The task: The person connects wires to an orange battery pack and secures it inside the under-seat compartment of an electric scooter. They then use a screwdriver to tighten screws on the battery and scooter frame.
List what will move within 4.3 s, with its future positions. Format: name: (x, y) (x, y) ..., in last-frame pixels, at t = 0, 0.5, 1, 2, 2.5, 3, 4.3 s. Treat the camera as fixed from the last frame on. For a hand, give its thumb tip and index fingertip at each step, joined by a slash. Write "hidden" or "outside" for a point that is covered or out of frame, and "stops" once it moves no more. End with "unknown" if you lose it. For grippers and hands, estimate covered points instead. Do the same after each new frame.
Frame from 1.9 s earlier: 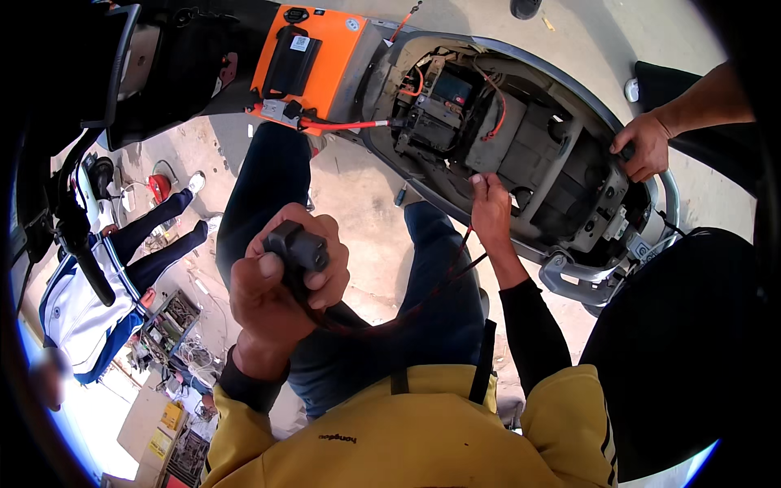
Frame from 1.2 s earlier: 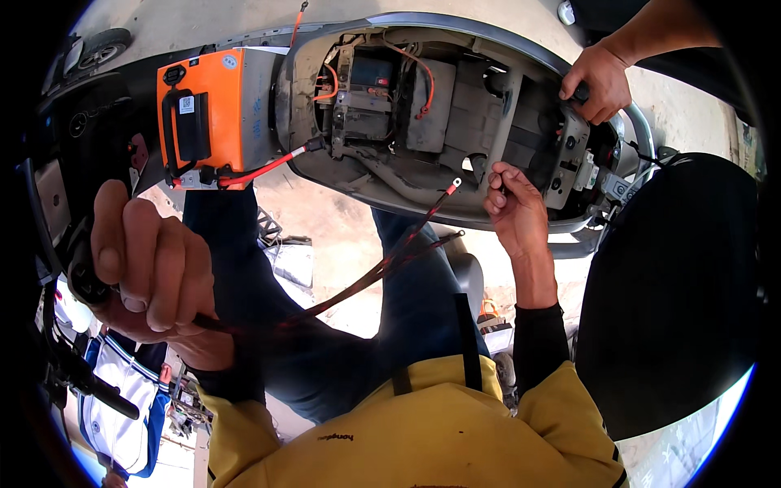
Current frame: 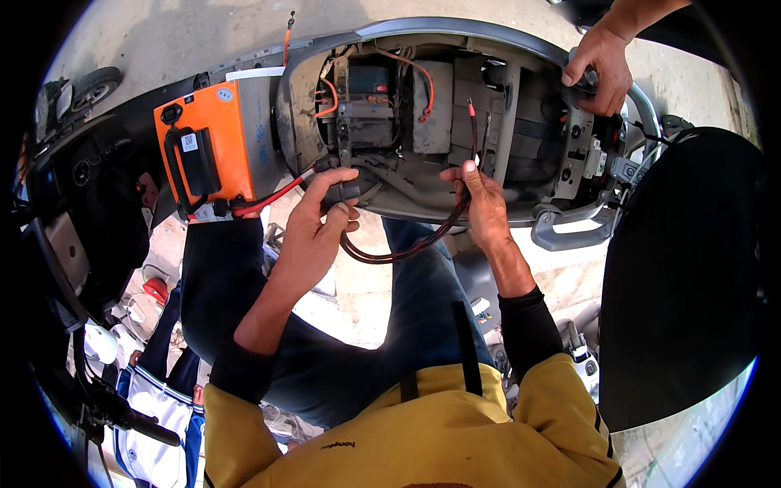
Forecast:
red and black cable with black plug and ring terminals: (409, 253) (418, 260) (422, 260) (434, 187) (433, 185) (424, 184) (367, 137)
orange wire with red terminal cap: (430, 81) (430, 81) (430, 81) (430, 81) (430, 81) (430, 81) (395, 83)
left hand: (341, 205)/(355, 175) (402, 160)/(395, 139) (390, 136)/(395, 142) (441, 189)/(436, 185) (441, 190)/(432, 185) (429, 187)/(423, 182) (379, 139)/(369, 138)
right hand: (466, 162)/(447, 179) (442, 189)/(430, 218) (479, 178)/(424, 195) (466, 184)/(454, 183) (459, 184)/(451, 186) (462, 178)/(452, 181) (400, 111)/(396, 111)

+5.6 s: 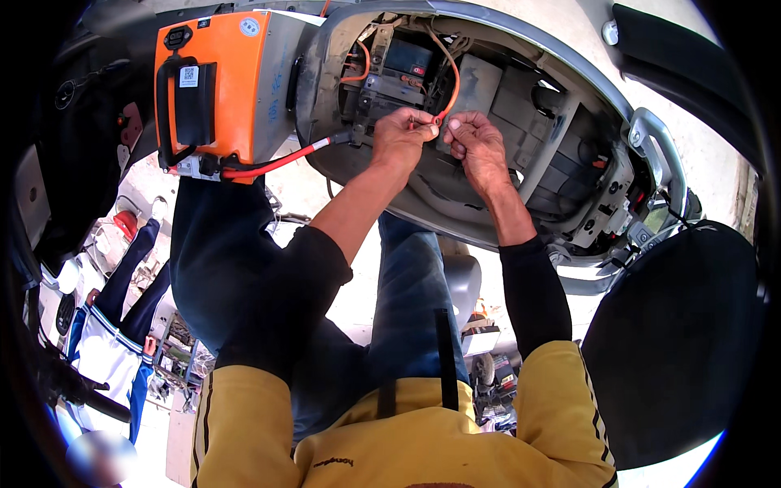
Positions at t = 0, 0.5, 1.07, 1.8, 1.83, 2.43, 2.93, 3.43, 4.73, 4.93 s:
red and black cable with black plug and ring terminals: (415, 126) (418, 128) (422, 129) (334, 194) (333, 194) (348, 194) (368, 180) (267, 199) (381, 122) (425, 107)
orange wire with red terminal cap: (456, 81) (457, 81) (460, 81) (457, 83) (457, 81) (460, 79) (465, 79) (460, 77) (427, 72) (445, 66)
left hand: (438, 127)/(434, 120) (438, 131)/(438, 124) (441, 131)/(439, 125) (437, 134)/(438, 130) (437, 134)/(438, 129) (432, 131)/(427, 122) (381, 186)/(386, 176) (319, 192)/(331, 169) (390, 139)/(400, 125) (423, 107)/(447, 105)
right hand: (451, 120)/(454, 120) (447, 125)/(448, 125) (448, 123)/(449, 123) (450, 127)/(453, 120) (450, 126)/(451, 121) (449, 123)/(448, 129) (461, 123)/(456, 126) (459, 123)/(455, 125) (412, 101)/(415, 107) (436, 103)/(428, 105)

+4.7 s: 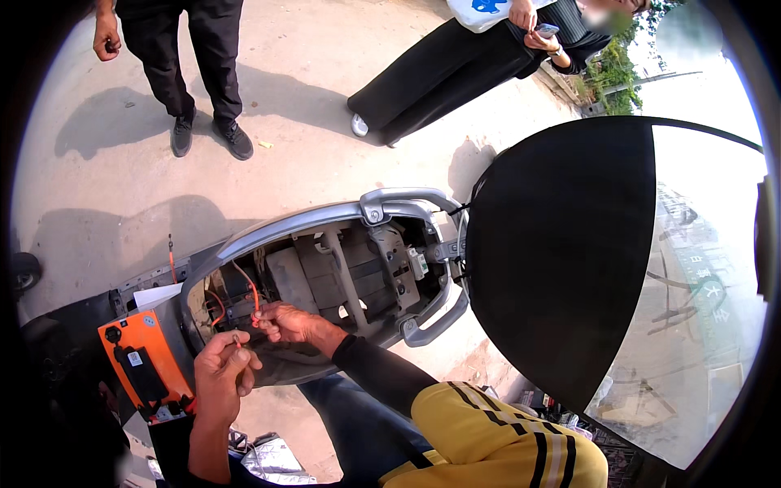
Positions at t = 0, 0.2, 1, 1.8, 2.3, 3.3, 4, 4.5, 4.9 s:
red and black cable with black plug and ring terminals: (237, 342) (253, 319) (270, 337) (254, 395) (243, 410) (246, 410) (250, 410) (245, 386) hidden
orange wire with red terminal cap: (254, 288) (261, 277) (276, 291) (268, 297) (272, 294) (280, 267) (284, 266) (285, 264) (298, 249)
left hand: (245, 347)/(247, 337) (251, 320)/(263, 310) (273, 341)/(272, 340) (293, 407)/(292, 406) (281, 414)/(280, 416) (284, 395)/(286, 396) (266, 374)/(257, 368) (223, 376)/(224, 369) (211, 375)/(211, 366)
right hand: (257, 312)/(261, 315) (269, 304)/(266, 309) (283, 323)/(287, 330) (274, 319)/(279, 318) (276, 317)/(284, 324) (284, 313)/(285, 317) (283, 313)/(286, 315) (282, 311)/(285, 312) (301, 287)/(306, 288)

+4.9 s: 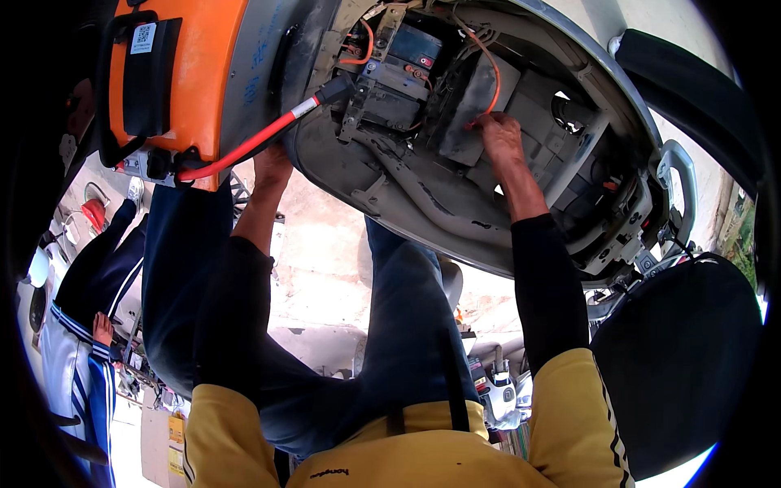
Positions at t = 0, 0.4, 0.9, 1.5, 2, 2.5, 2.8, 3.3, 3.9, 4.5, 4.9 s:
left hand: (269, 126)/(278, 114) (291, 128)/(298, 120) (318, 131)/(319, 127) (296, 165)/(294, 165) (275, 180)/(274, 183) (277, 182)/(276, 186) (285, 180)/(284, 187) (310, 178)/(308, 185) (292, 172)/(292, 181) (296, 142)/(297, 152) (288, 157)/(288, 171)
right hand: (477, 115)/(478, 120) (483, 114)/(489, 120) (453, 112)/(449, 113) (344, 98)/(339, 99) (334, 102)/(329, 104) (330, 105)/(333, 100) (332, 104)/(337, 103) (330, 103)/(339, 102) (334, 100)/(340, 101) (340, 106)/(347, 103) (349, 111)/(358, 104)

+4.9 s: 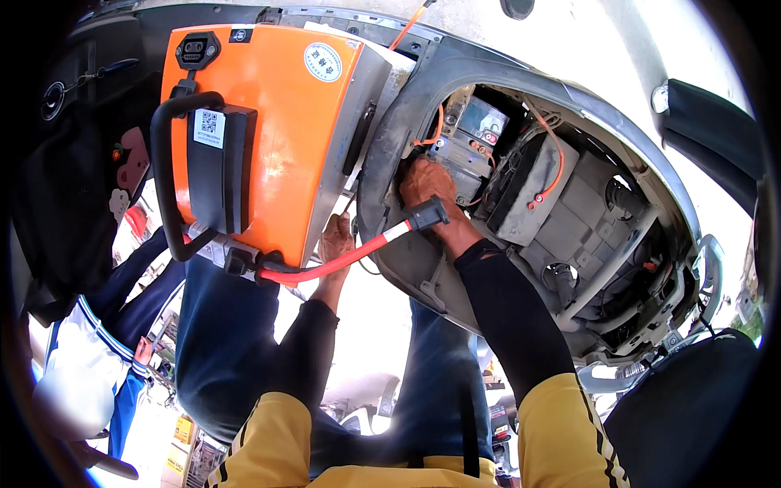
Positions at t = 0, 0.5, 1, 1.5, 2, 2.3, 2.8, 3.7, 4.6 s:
red and black cable with black plug and ring terminals: (364, 264) (368, 253) (361, 242) (436, 171) (448, 176) (451, 173) (460, 199) (492, 206) (488, 188)
left hand: (344, 216)/(343, 228) (341, 194)/(347, 190) (350, 218)/(349, 216) (347, 198)/(348, 192) (321, 183)/(340, 171) (327, 187)/(338, 175) (440, 286)/(456, 277) (488, 201)/(492, 198) (496, 189)/(487, 181)
right hand: (408, 178)/(416, 169) (432, 178)/(433, 179) (434, 178)/(437, 187) (456, 190)/(453, 182) (470, 187)/(471, 198) (495, 196)/(492, 206) (492, 222)/(493, 224) (531, 186)/(538, 192) (507, 192)/(509, 190)

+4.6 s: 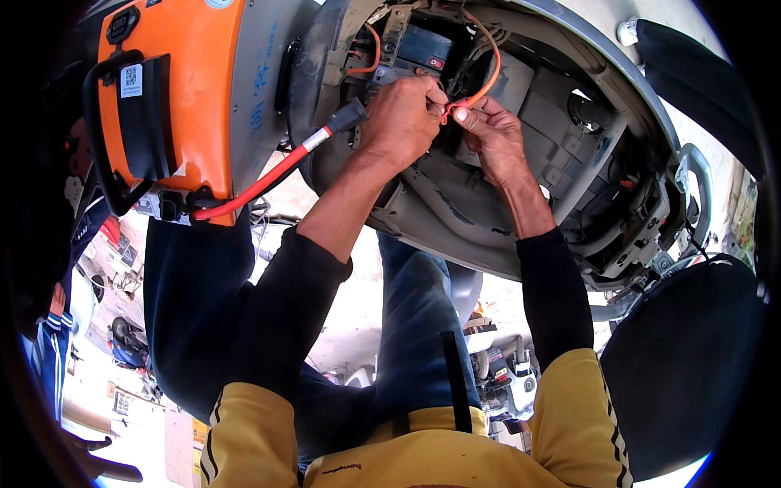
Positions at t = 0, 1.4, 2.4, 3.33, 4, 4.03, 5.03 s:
right hand: (457, 111)/(459, 109) (448, 112)/(446, 108) (458, 107)/(444, 106) (457, 101)/(444, 104) (453, 100)/(438, 101) stops

